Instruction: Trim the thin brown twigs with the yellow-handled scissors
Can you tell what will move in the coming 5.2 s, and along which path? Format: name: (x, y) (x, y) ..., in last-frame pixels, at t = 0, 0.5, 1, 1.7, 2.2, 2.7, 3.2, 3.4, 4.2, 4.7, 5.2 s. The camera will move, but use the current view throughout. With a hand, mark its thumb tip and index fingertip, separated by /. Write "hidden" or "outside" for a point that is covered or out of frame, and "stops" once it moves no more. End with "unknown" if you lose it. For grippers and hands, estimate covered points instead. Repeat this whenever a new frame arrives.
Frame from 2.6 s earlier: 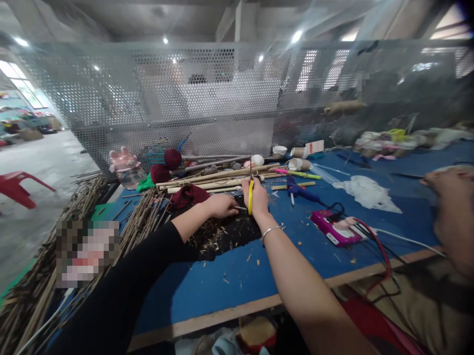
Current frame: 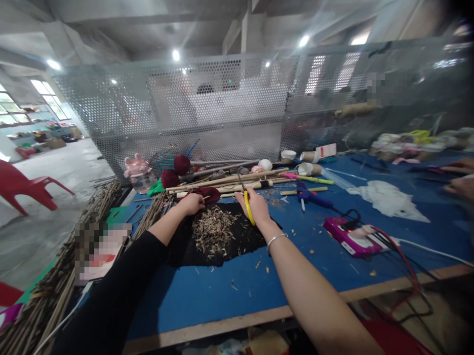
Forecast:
yellow-handled scissors: (247, 196) (248, 196) (245, 202) (227, 207) (219, 220) (218, 223) stops
dark red cloth: (207, 195) (208, 195) (196, 200) stops
thin brown twig piece: (204, 199) (202, 196) (173, 218) (203, 206) (205, 216) (209, 219) (208, 220) (208, 219) stops
left hand: (203, 207)/(203, 207) (202, 202)/(200, 202) (174, 228)/(172, 225) (206, 210)/(213, 210) (206, 216)/(212, 220) (212, 221)/(216, 221) (208, 221)/(213, 219) (207, 220)/(213, 219) stops
right hand: (236, 194)/(241, 192) (240, 193)/(248, 192) (239, 201)/(247, 200) (217, 209)/(222, 200) (208, 233)/(213, 209) (203, 239)/(209, 213) (201, 239)/(209, 221) (202, 235)/(209, 222) (203, 240)/(209, 213) (202, 240)/(209, 218) (204, 235)/(211, 220)

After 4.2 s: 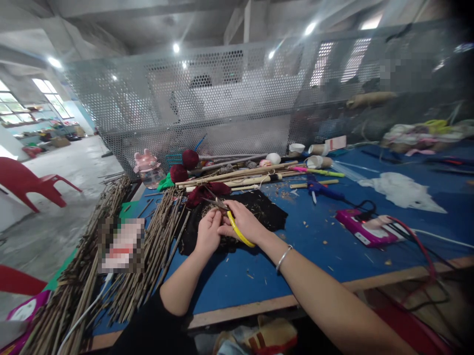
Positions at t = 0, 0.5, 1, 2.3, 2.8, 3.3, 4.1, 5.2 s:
yellow-handled scissors: (230, 216) (230, 216) (230, 215) (229, 214) (229, 216) (230, 215) (236, 209) (240, 208)
thin brown twig piece: (221, 210) (221, 211) (220, 209) (218, 209) (219, 210) (219, 210) hidden (230, 220)
left hand: (223, 210)/(227, 211) (222, 211)/(228, 217) (219, 209)/(225, 214) (220, 209)/(222, 209) (220, 211)/(224, 214) (219, 210)/(224, 211) (217, 212)/(199, 193) (234, 226)/(237, 229)
right hand: (218, 232)/(222, 206) (217, 231)/(222, 211) (218, 226)/(223, 213) (216, 229)/(221, 205) (218, 229)/(222, 210) (219, 225)/(222, 214) (226, 211)/(227, 204) (228, 211)/(228, 204)

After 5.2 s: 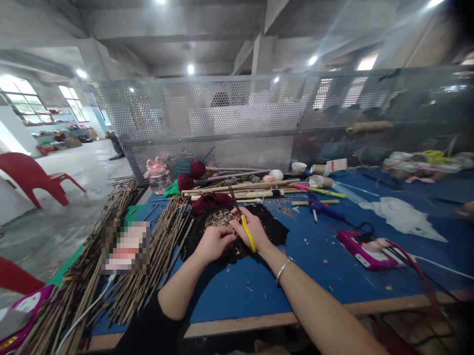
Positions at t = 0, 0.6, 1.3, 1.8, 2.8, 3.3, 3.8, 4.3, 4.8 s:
yellow-handled scissors: (243, 219) (235, 223) (235, 225) (234, 225) stops
thin brown twig piece: (233, 231) (225, 217) (227, 222) stops
left hand: (237, 236)/(239, 239) (229, 223)/(230, 216) (230, 224)/(231, 220) (226, 224)/(226, 216) (226, 223)/(230, 216) (227, 224)/(232, 219) (224, 224)/(230, 223) (225, 223)/(230, 219) (227, 225)/(232, 225)
right hand: (232, 221)/(232, 214) (222, 237)/(227, 213) (221, 238)/(226, 218) (221, 239)/(226, 221) (219, 239)/(225, 215) (220, 239)/(226, 217) (221, 236)/(227, 223) (222, 235)/(227, 222) (220, 240)/(224, 220)

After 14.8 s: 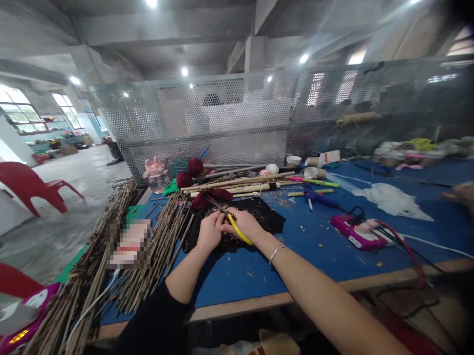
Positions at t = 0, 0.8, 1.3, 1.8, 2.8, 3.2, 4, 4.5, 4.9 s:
left hand: (225, 214)/(228, 223) (221, 207)/(222, 209) (225, 215)/(227, 211) (223, 216)/(225, 213) (224, 216)/(228, 221) (222, 215)/(226, 216) (222, 216)/(227, 223) (226, 217)/(228, 225) (224, 216)/(228, 219)
right hand: (220, 228)/(225, 218) (222, 218)/(226, 201) (221, 234)/(223, 208) (220, 233)/(224, 212) (220, 232)/(223, 214) (222, 228)/(225, 216) (221, 234)/(223, 214) (220, 233)/(224, 213) (219, 230)/(224, 218)

